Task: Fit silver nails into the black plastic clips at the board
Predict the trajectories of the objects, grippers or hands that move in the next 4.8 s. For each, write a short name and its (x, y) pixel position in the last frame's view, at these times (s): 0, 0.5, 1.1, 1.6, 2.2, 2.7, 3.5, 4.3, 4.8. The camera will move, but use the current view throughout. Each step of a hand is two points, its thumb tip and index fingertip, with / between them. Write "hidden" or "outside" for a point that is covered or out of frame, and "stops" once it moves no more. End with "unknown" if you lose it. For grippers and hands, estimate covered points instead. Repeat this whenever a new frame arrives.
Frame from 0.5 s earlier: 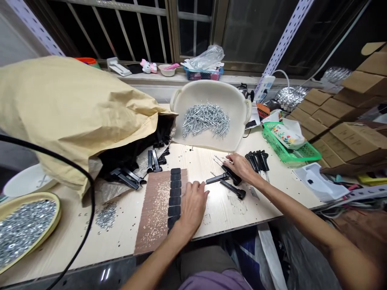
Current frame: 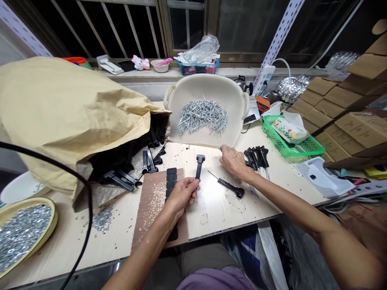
black plastic clip with nail: (199, 168) (192, 173) (256, 211) hidden hidden hidden hidden hidden hidden
small bunch of black clips with nails: (234, 178) (240, 183) (294, 214) hidden hidden hidden hidden hidden hidden
black plastic clip with nail: (231, 188) (240, 193) hidden hidden hidden hidden hidden hidden hidden
large bunch of black clips with nails: (256, 158) (256, 158) (256, 158) (256, 158) (252, 153) (249, 155) (182, 147) (185, 163) (183, 164)
left hand: (201, 181)/(200, 185) (198, 181)/(195, 185) (253, 197)/(251, 188) (246, 212)/(246, 203) (217, 206)/(218, 197) (205, 200)/(205, 190) (190, 154)/(187, 158) (175, 163)/(181, 160) (169, 166)/(176, 156)
right hand: (223, 158)/(222, 154) (220, 170)/(220, 168) (256, 185)/(262, 190) unknown

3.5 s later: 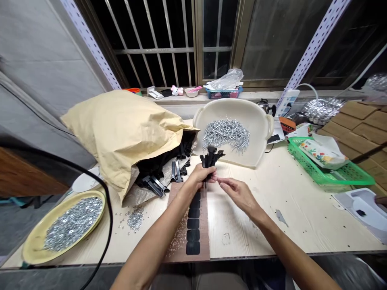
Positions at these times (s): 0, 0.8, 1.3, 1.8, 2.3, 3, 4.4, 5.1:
large bunch of black clips with nails: (209, 160) (208, 176) (207, 176) (205, 177) (209, 177) stops
left hand: (217, 167)/(213, 171) (200, 175)/(206, 172) (194, 176)/(202, 168) (192, 173)/(201, 165) (216, 206)/(224, 201) (136, 213)/(139, 210) (144, 215)/(149, 216) (161, 209)/(163, 206)
right hand: (222, 184)/(217, 178) (229, 170)/(228, 171) (202, 162)/(203, 163) (201, 159)/(202, 165) unknown

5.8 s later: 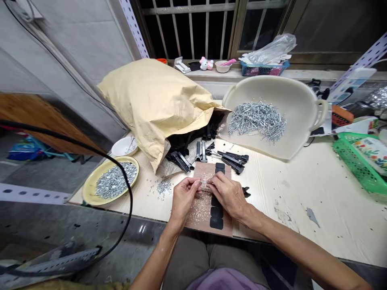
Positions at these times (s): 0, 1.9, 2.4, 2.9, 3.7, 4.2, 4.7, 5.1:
black plastic clip with nail: (243, 192) (253, 195) (255, 195) (282, 196) stops
black plastic clip with nail: hidden hidden hidden hidden (230, 157) (241, 165) (245, 191) (229, 193)
right hand: (209, 185)/(209, 185) (225, 192)/(226, 198) (226, 189)/(226, 194) (242, 184)/(243, 185) (231, 150)/(230, 151) (236, 167)/(233, 162) (216, 189)/(209, 184) (197, 186)/(189, 181)

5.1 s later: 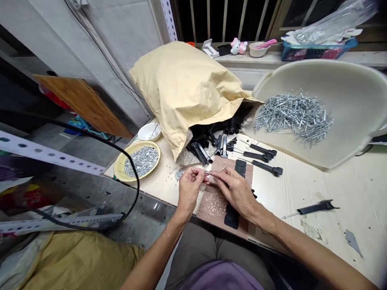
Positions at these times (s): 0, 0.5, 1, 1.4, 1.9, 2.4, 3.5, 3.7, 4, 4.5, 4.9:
black plastic clip with nail: (252, 193) (258, 192) (260, 194) (289, 199) (293, 189) (292, 205) (291, 195) (310, 201) (303, 194) (287, 201) (292, 197)
left hand: (205, 171)/(205, 174) (212, 174)/(212, 171) (214, 173)/(214, 171) (236, 185)/(241, 181) (230, 184)/(242, 181) (222, 191)/(227, 172) (216, 192)/(222, 171) stops
right hand: (217, 180)/(209, 173) (223, 180)/(220, 178) (224, 177)/(221, 180) (248, 187)/(244, 187) (251, 184)/(249, 186) (251, 194)/(247, 200) (246, 186)/(246, 191) (260, 190)/(257, 193) (257, 182)/(254, 184) (247, 188)/(245, 194) (269, 180)/(267, 181)

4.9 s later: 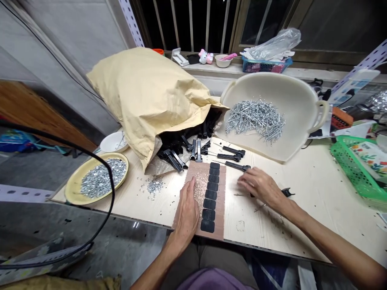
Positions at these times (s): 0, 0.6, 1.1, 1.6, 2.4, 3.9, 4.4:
black plastic clip with nail: (256, 194) (263, 187) stops
black plastic clip with nail: (237, 167) (236, 160) (241, 182) (225, 195) (230, 198) (228, 202) (236, 196)
left hand: (193, 200)/(197, 178) (158, 188)/(160, 185) (162, 185)/(164, 188) (166, 183)/(167, 186) (150, 194)/(150, 196) (181, 182)/(183, 184) (190, 185)/(190, 183)
right hand: (239, 180)/(238, 181) (228, 163)/(225, 160) (221, 180)/(213, 171) (196, 190)/(188, 184) (199, 192)/(193, 186) (194, 191)/(187, 184) (202, 188)/(200, 189)

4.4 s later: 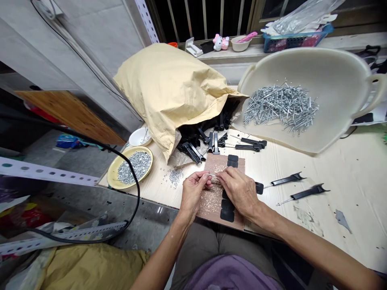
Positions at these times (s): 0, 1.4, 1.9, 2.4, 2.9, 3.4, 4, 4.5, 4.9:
black plastic clip with nail: (256, 187) (251, 185) (274, 184) (276, 192) hidden hidden (274, 190) (283, 194) hidden
left hand: (209, 174)/(209, 173) (228, 178)/(228, 176) (226, 181)/(233, 176) (215, 190)/(221, 173) (212, 193)/(215, 172) (212, 193)/(215, 172) (224, 190)/(227, 182) (225, 188)/(227, 176) (178, 184)/(179, 181)
right hand: (221, 178)/(219, 179) (236, 181)/(235, 184) (240, 179)/(240, 181) (241, 186)/(240, 191) (241, 182)/(240, 189) (240, 177)/(239, 184) (235, 188)/(237, 192) (252, 178)/(256, 180) (232, 146)/(233, 146)

